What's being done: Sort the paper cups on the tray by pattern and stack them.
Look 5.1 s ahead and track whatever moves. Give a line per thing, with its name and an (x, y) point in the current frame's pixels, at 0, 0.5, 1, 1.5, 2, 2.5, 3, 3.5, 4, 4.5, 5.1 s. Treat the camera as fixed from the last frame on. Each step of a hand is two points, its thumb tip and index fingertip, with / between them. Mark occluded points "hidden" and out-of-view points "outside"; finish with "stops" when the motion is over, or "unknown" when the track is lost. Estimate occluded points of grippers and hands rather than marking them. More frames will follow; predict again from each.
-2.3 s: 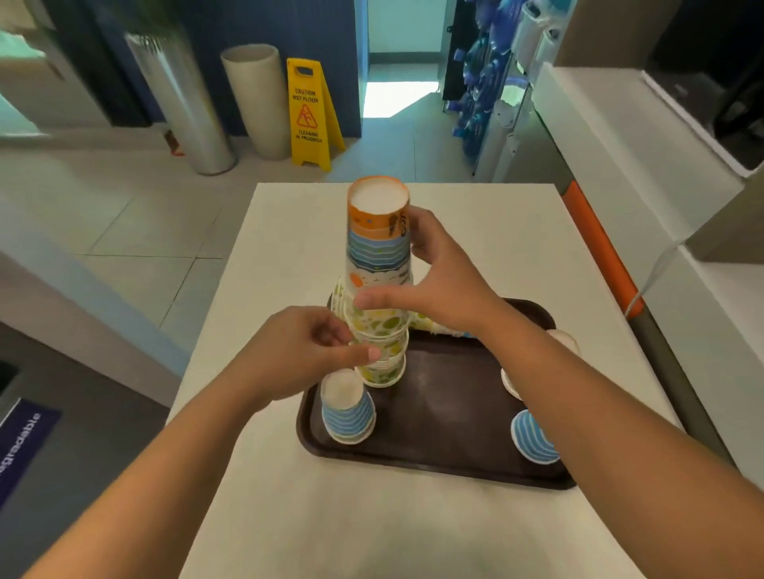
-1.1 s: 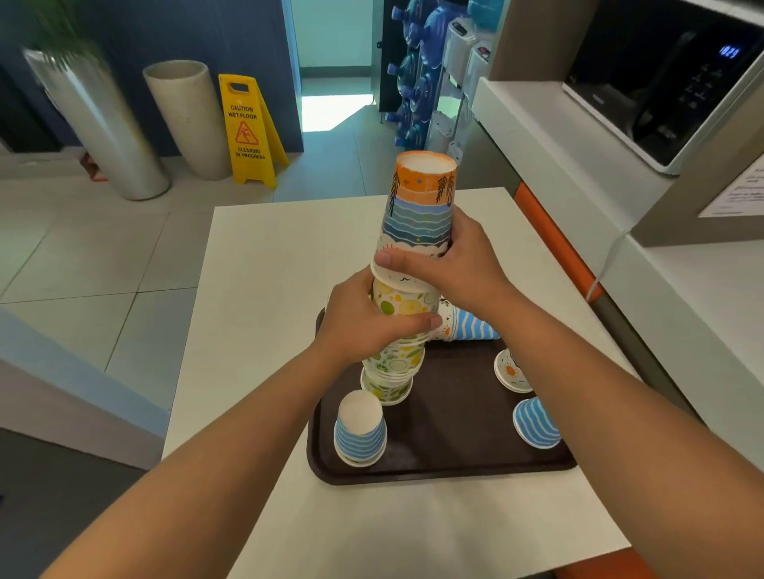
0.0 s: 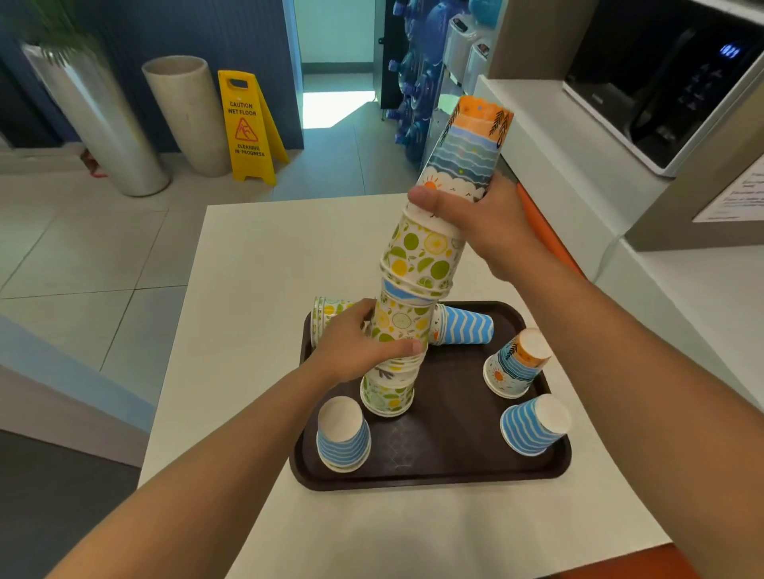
beach sunset paper cup: (461, 161) (535, 75) outside (630, 232) (548, 271) (573, 240) (546, 339) (537, 368) stops
citrus print paper cups: (424, 255) (474, 204) (647, 174) (612, 332) (546, 365) (502, 351) (494, 345) (499, 335) (546, 316) (597, 244) (551, 299)
blue zigzag paper cup: (406, 290) hidden hidden hidden hidden hidden hidden hidden hidden (509, 314) (485, 301)
citrus print paper cup: (400, 325) (431, 275) (544, 253) (550, 383) (502, 411) (478, 423) (480, 421) (483, 410) (509, 400) (501, 390) (486, 376)
left hand: (423, 346)/(395, 309) (464, 284)/(429, 245) (590, 267)/(541, 221) (591, 396)/(541, 354) (538, 421)/(491, 379) (505, 432)/(468, 384) (503, 425)/(463, 374) (509, 412)/(468, 372) (540, 399)/(500, 364) (529, 399)/(489, 374) (508, 383)/(477, 362)
right hand: (410, 198)/(432, 175) (462, 120)/(495, 92) (661, 54)/(675, 31) (590, 253)/(584, 231) (524, 288)/(522, 264) (543, 251)/(548, 233) (526, 367)/(544, 324) (531, 392)/(526, 337) (494, 311)/(498, 293) (533, 229)/(544, 223) (510, 315)/(524, 286)

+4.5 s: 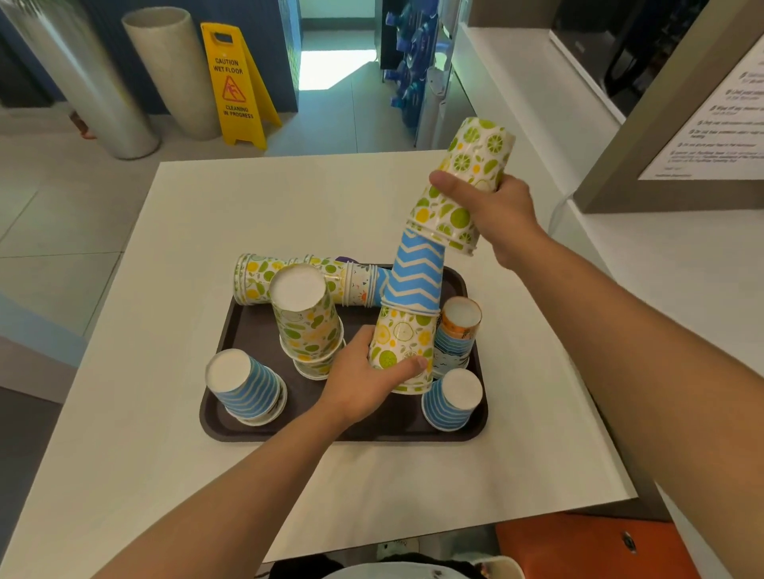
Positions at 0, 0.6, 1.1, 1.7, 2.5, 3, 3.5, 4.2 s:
citrus print paper cups: (462, 185) (457, 254) (448, 268) (470, 279) stops
blue zigzag paper cup: (417, 272) (399, 259) (394, 262) (417, 241) (417, 265) (419, 253) (430, 227) (510, 340)
citrus print paper cup: (402, 350) (393, 336) (394, 338) (409, 324) (410, 356) (413, 347) (416, 335) (402, 310)
left hand: (424, 359)/(397, 334) (412, 343)/(388, 322) (415, 346)/(388, 323) (432, 337)/(404, 307) (433, 370)/(412, 339) (432, 364)/(416, 332) (432, 367)/(415, 337) (425, 338)/(403, 320)
right hand: (430, 176)/(458, 174) (431, 275)/(458, 248) (432, 304)/(446, 261) (416, 229)/(437, 208) (388, 267)/(398, 263) (395, 255)/(397, 253) (404, 225)/(409, 227) (474, 338)/(504, 318)

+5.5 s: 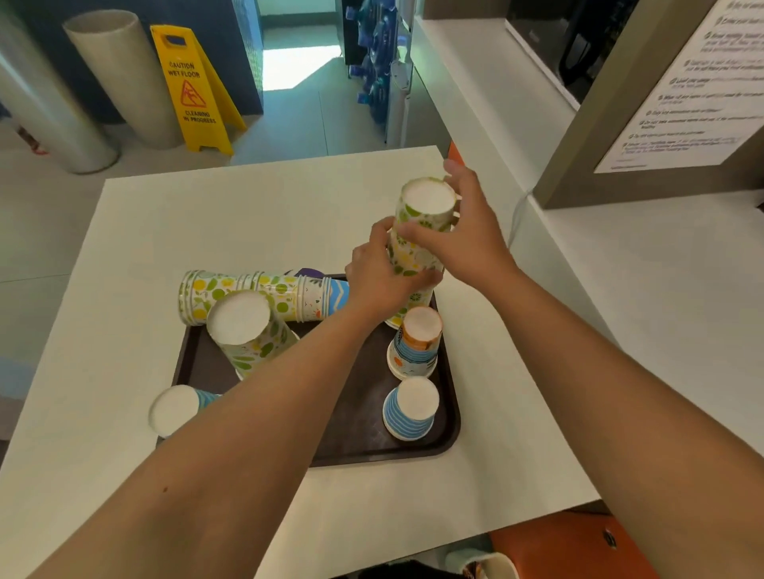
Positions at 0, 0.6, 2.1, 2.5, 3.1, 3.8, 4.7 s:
citrus print paper cup: (420, 233) (426, 268) (401, 281) (401, 281) (401, 281) (401, 281) hidden
citrus print paper cup: (250, 331) (250, 331) (240, 341) (275, 313) (312, 308) (376, 168) (402, 262)
blue zigzag paper cup: hidden hidden hidden hidden hidden (342, 251) (347, 215)
beach palm tree paper cups: hidden hidden hidden hidden (293, 358) (329, 299) (338, 261)
citrus print paper cup: (278, 389) (278, 389) (278, 389) (285, 389) (305, 386) (338, 340) (337, 309)
left hand: (446, 270)/(398, 222) (416, 282)/(400, 267) (260, 335)/(237, 296) (260, 345)/(246, 291) (282, 405)/(268, 376) (322, 359)/(316, 340) (338, 310)/(325, 311)
right hand: (399, 224)/(443, 164) (411, 269)/(440, 225) (230, 386)/(259, 325) (262, 331)/(294, 301) (294, 311)/(331, 297) (344, 166)/(405, 163) (374, 278)/(420, 249)

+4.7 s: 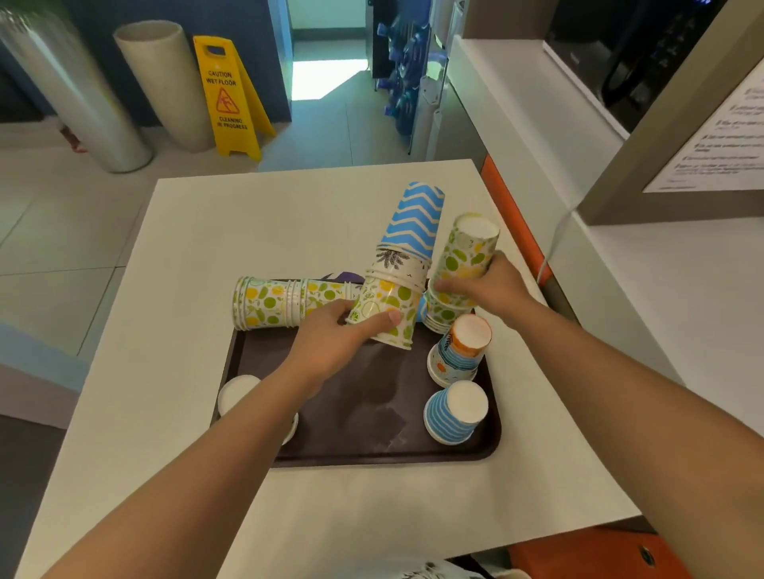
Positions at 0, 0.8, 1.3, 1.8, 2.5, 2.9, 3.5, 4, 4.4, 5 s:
citrus print paper cup: (461, 269) (447, 302) stops
blue zigzag paper cup: (413, 222) (415, 276) (493, 259) (458, 404) stops
beach palm tree paper cups: (399, 265) (403, 340) (392, 306) (406, 304) (448, 279) (438, 285) (441, 286) (441, 275) (449, 267) (505, 246)
citrus print paper cup: (384, 312) (399, 384) (381, 389) (394, 384) (405, 400) (413, 374) (417, 376) (416, 371) (421, 370) (402, 342)
left hand: (401, 312)/(379, 312) (415, 399)/(398, 349) (396, 400)/(374, 366) (415, 399)/(390, 361) (419, 419)/(408, 371) (432, 389)/(414, 349) (432, 392)/(426, 363) (426, 388)/(424, 361) (422, 383)/(430, 363) (412, 382)/(400, 352)
right hand: (428, 283)/(467, 259) (400, 275)/(419, 263) (473, 257)/(501, 240) (437, 421)/(478, 374) (417, 244)/(442, 245) (403, 262)/(426, 262) (410, 267)/(426, 266) (409, 246)/(424, 253) (425, 231)/(435, 241) (487, 202)/(507, 213)

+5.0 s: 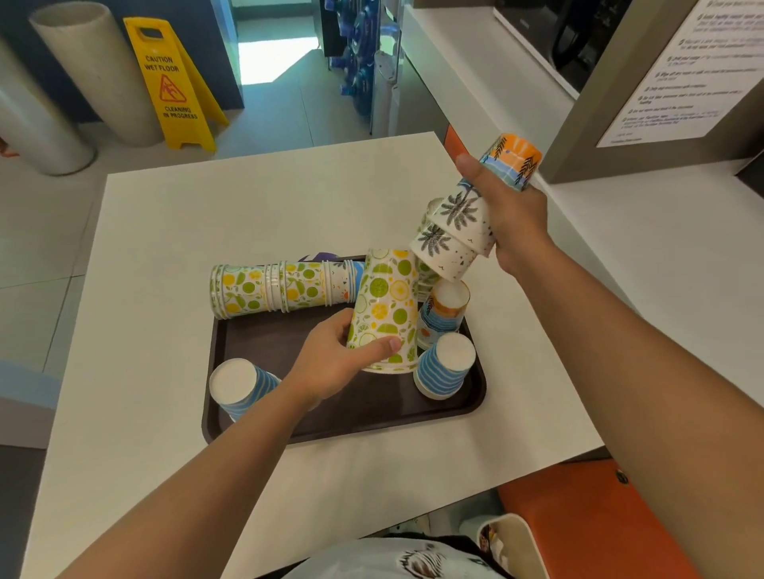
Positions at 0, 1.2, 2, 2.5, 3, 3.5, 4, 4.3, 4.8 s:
beach palm tree paper cups: (475, 205) (442, 304) (439, 314) stops
citrus print paper cup: (386, 312) (385, 250) (444, 227) (418, 252) stops
stack of citrus and palm tree cups: (271, 288) (271, 288) (271, 288) (271, 288) (280, 287) (280, 289) (281, 299) stops
left hand: (400, 343)/(385, 319) (406, 285)/(381, 257) (455, 256)/(425, 218) (399, 254)/(375, 211) (294, 302)/(280, 235) (263, 319)/(260, 272) (266, 321)/(259, 280) stops
right hand: (454, 163)/(474, 174) (436, 320)/(452, 274) (440, 213)/(451, 165) (434, 233)/(448, 175) (433, 244)/(431, 191) (431, 245)/(435, 193) (440, 244)/(431, 200) (426, 247)/(429, 201) (380, 288)/(368, 259)

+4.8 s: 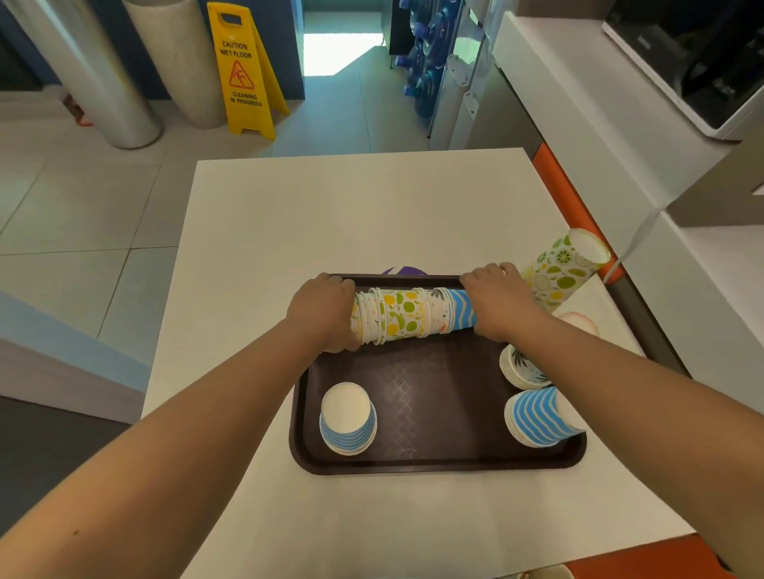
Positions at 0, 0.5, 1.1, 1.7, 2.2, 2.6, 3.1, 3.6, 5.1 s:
blue zigzag paper cups: (466, 308) (431, 297) (493, 206) (452, 235) (445, 227) (478, 173) (611, 153) (732, 252) (597, 420)
beach sunset paper cup: (438, 310) (402, 301) (436, 241) (430, 289) (424, 288) (432, 269) (451, 220) (596, 122) (577, 352)
stack of citrus and palm tree cups: (376, 315) (339, 307) (383, 273) (416, 322) (408, 336) (426, 314) stops
left hand: (360, 340)/(351, 293) (320, 331)/(313, 285) (383, 315)/(369, 266) (408, 347)/(398, 283) (453, 310)/(430, 254) (455, 292)/(431, 240) (479, 255)/(448, 205) (619, 183)/(580, 113) (547, 376)/(523, 318)
right hand: (479, 317)/(468, 283) (435, 316)/(426, 279) (490, 240)/(486, 159) (427, 255)/(453, 201) (403, 252)/(436, 198) (430, 185)/(463, 146) (548, 157)/(582, 129) (658, 255)/(691, 215) (554, 401)/(617, 340)

